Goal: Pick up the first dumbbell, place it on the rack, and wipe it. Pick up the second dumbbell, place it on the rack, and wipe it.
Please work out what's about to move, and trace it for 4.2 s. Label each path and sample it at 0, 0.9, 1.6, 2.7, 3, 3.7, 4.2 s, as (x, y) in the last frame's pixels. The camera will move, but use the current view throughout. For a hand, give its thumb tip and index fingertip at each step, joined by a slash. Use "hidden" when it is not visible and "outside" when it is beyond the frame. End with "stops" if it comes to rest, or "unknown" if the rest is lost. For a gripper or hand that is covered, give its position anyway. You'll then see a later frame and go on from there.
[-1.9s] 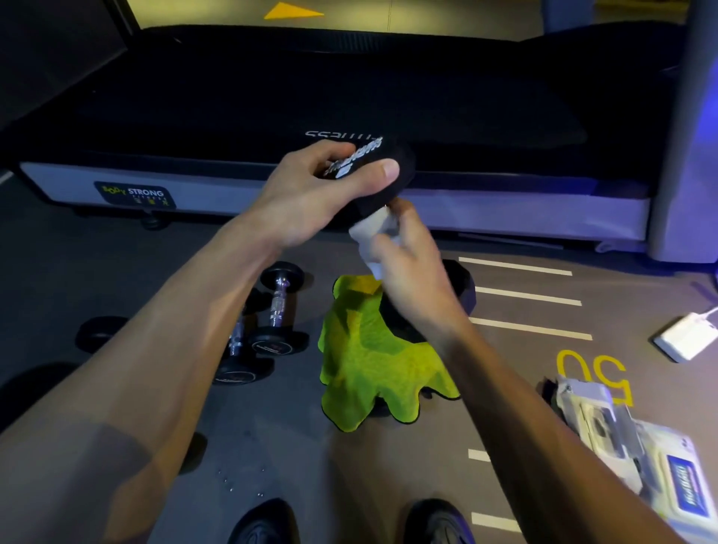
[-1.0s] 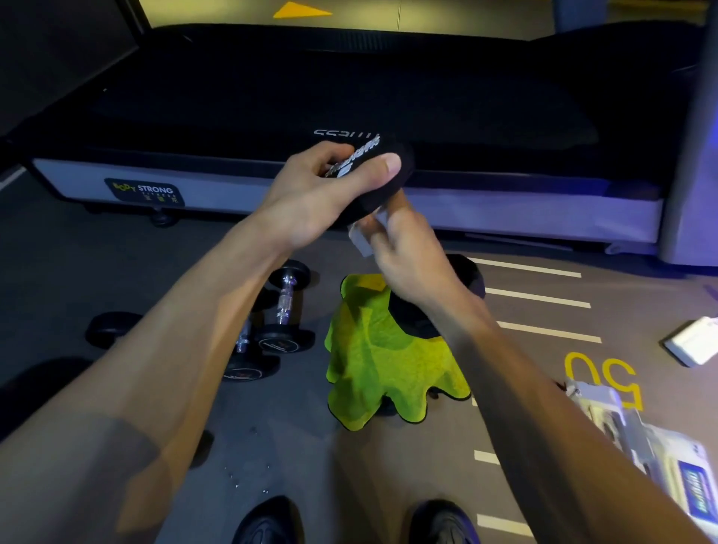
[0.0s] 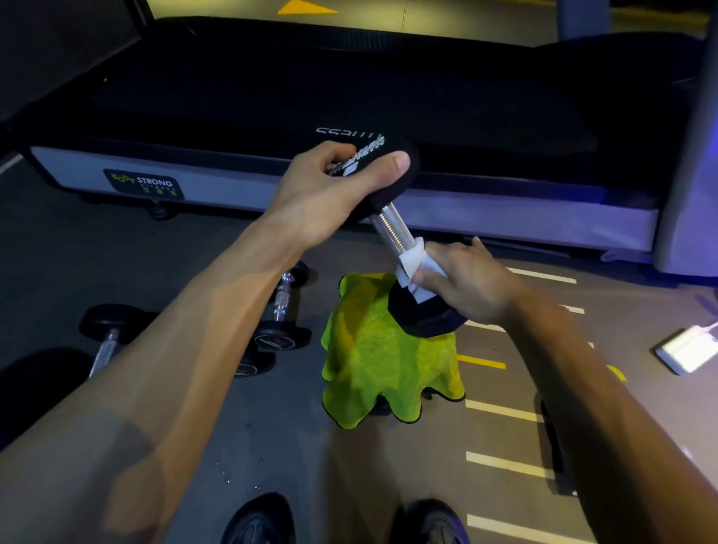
black faceted dumbbell with white lettering: (399, 238) (360, 254) (177, 461) (208, 482) stops
round black dumbbell with chrome handle: (282, 305) (282, 305) (282, 305) (282, 305) (282, 305) (286, 301) (284, 216)
white wet wipe: (417, 269) (337, 253) (123, 491) (216, 347) (304, 268) (346, 254) (390, 238)
left hand: (408, 155)/(379, 160) (309, 202)/(283, 197) (36, 498)/(89, 491) (174, 392)/(177, 381) (263, 318)/(266, 316) (291, 306)/(286, 312) (292, 217)/(293, 219)
right hand: (413, 266)/(415, 272) (317, 231)/(329, 258) (90, 491)/(145, 490) (203, 331)/(235, 351) (298, 259)/(325, 279) (350, 236)/(372, 261) (400, 225)/(416, 264)

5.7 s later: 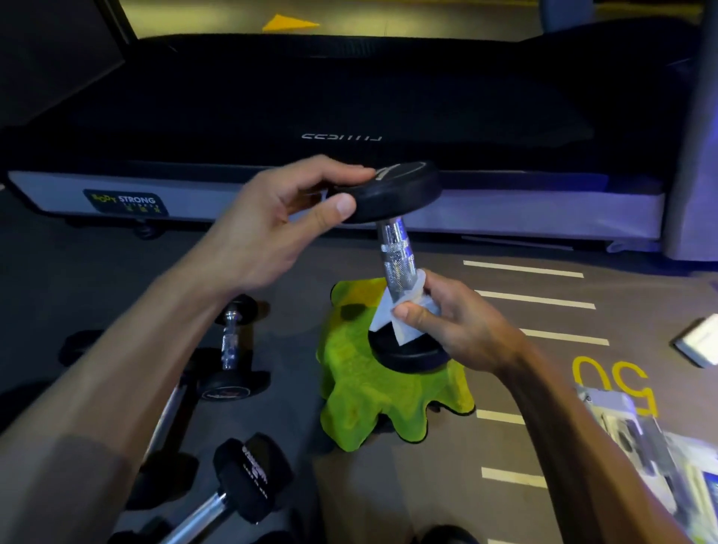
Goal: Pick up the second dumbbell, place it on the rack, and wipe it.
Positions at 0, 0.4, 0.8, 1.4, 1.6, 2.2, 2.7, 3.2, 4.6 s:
round black dumbbell with chrome handle: (398, 264) (398, 252) (411, 257) (412, 251) (416, 257) (404, 249) (407, 252) (407, 252) (414, 259)
white wet wipe: (402, 308) (403, 278) (407, 274) (408, 264) (411, 261) (391, 244) (388, 245) (383, 240) (401, 240)
left hand: (350, 202)/(368, 174) (365, 184)/(363, 170) (395, 184)/(392, 165) (405, 180)/(401, 163) (403, 182)/(405, 162) (395, 177)/(392, 162) (396, 176)/(394, 159) (401, 178)/(395, 163) (402, 183)/(395, 168)
right hand: (394, 304)/(391, 295) (394, 278)/(415, 275) (404, 254)/(408, 285) (397, 258)/(405, 258) (397, 250)/(394, 255) (390, 231)/(390, 237) (396, 223)/(392, 238) (380, 222)/(390, 221) (400, 212)/(388, 248)

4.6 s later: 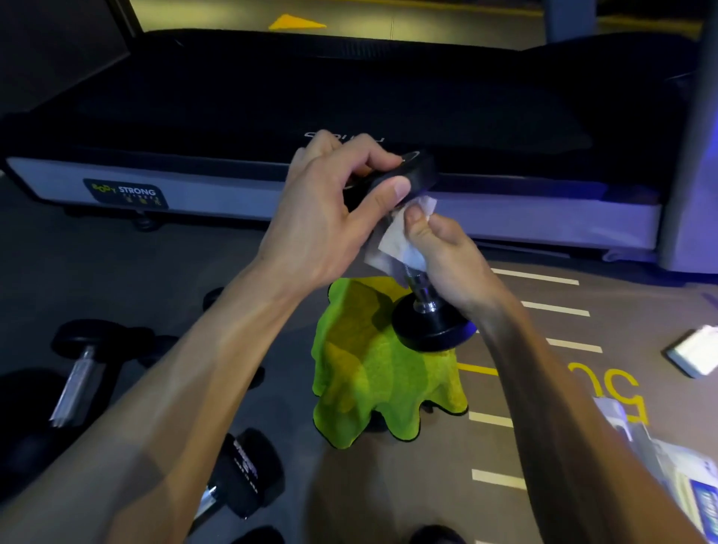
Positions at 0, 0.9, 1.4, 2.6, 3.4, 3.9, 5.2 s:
round black dumbbell with chrome handle: (413, 256) (405, 246) (415, 249) (401, 248) (413, 245) (418, 246) (408, 245)
white wet wipe: (401, 238) (417, 269) (397, 220) (392, 247) (406, 275) (427, 286) (386, 210)
left hand: (403, 180)/(397, 165) (393, 173)/(387, 164) (418, 180)/(410, 166) (391, 176)/(386, 166) (425, 157)/(399, 157) (436, 161)/(418, 152) (396, 165)/(384, 163)
right hand: (400, 210)/(387, 245) (411, 273)/(427, 274) (384, 227)/(395, 219) (385, 270)/(409, 257) (417, 275)/(435, 272) (435, 287)/(460, 298) (378, 235)/(371, 222)

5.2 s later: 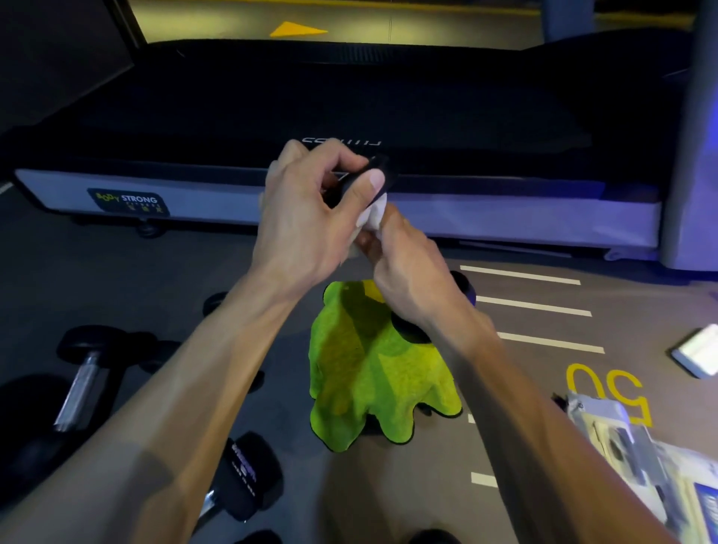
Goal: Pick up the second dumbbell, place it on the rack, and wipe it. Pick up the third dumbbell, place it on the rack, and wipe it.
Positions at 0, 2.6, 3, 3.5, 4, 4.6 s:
round black dumbbell with chrome handle: (396, 249) (286, 351) stops
round black dumbbell with chrome handle: (215, 304) (220, 342) (225, 341) (203, 324) (254, 242) (404, 262)
white wet wipe: (374, 214) (265, 298) (270, 276) (291, 261) (433, 316) (452, 283)
left hand: (378, 171)/(367, 169) (234, 311)/(212, 325) (214, 328)/(216, 329) (211, 289)/(201, 318) (283, 191)/(283, 199) (416, 218)/(401, 224)
right hand: (366, 240)/(359, 227) (259, 290)/(251, 296) (261, 271)/(270, 279) (288, 248)/(286, 257) (445, 310)/(424, 309) (430, 305)/(422, 275)

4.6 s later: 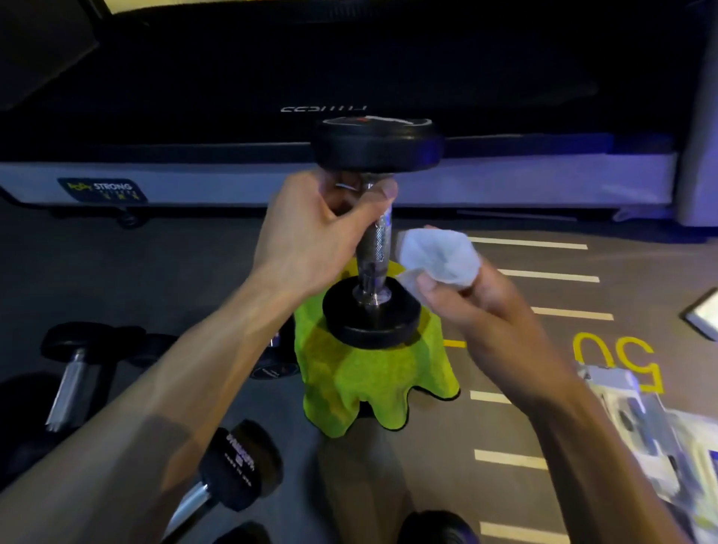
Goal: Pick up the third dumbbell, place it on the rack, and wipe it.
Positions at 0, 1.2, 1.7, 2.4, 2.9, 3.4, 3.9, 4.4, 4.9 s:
round black dumbbell with chrome handle: (375, 236) (349, 231) (363, 221) (364, 215) (366, 213) (374, 218) (384, 216) (380, 219) (374, 211)
white wet wipe: (438, 257) (355, 271) (374, 279) (391, 246) (380, 234) (374, 233) (382, 196) (379, 199) (382, 180)
left hand: (392, 183)/(377, 192) (360, 168)/(340, 200) (300, 144)/(310, 89) (332, 132)/(338, 101) (340, 122)/(341, 94) (343, 121)/(364, 95) (373, 121)/(386, 97) (367, 116)/(382, 93) (354, 105)/(367, 91)
right hand: (413, 284)/(404, 249) (353, 267)/(367, 266) (351, 258)/(371, 261) (387, 214)/(371, 236) (374, 254)/(390, 242) (378, 209)/(380, 240) (365, 212)/(379, 204) (397, 159)/(357, 189) (382, 143)/(349, 201)

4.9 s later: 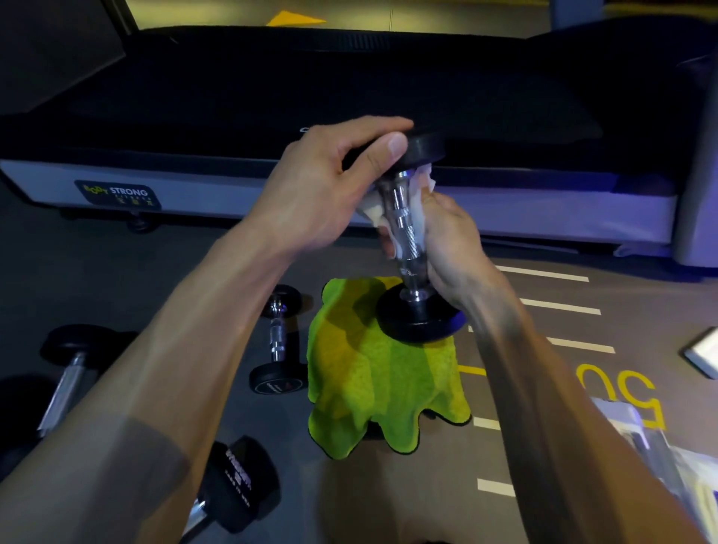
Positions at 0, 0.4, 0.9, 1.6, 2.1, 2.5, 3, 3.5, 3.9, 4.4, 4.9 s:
round black dumbbell with chrome handle: (405, 233) (402, 236) (401, 234) (411, 233) (406, 234) (412, 234) (423, 236) (403, 233) (408, 231) (388, 226) (372, 227)
white wet wipe: (413, 204) (383, 201) (409, 203) (401, 251) (405, 268) (403, 255) (416, 223) (407, 252) (424, 267) (385, 224) (363, 225)
left hand: (400, 135)/(407, 122) (391, 136)/(399, 119) (389, 133)/(399, 118) (417, 131)/(424, 116) (408, 128)/(411, 113) (421, 127)/(423, 110) (439, 134)/(442, 115) (400, 125)/(402, 109) (413, 122)/(413, 110) (375, 126)/(379, 117) (330, 132)/(344, 127)
right hand: (414, 170)/(380, 222) (365, 200)/(380, 203) (408, 170)/(380, 187) (392, 240)/(396, 258) (385, 258)/(412, 261) (382, 232)/(401, 264) (378, 230)/(384, 236) (388, 264)/(414, 252) (400, 280)/(414, 273) (364, 213)/(396, 224) (348, 204)/(367, 237)

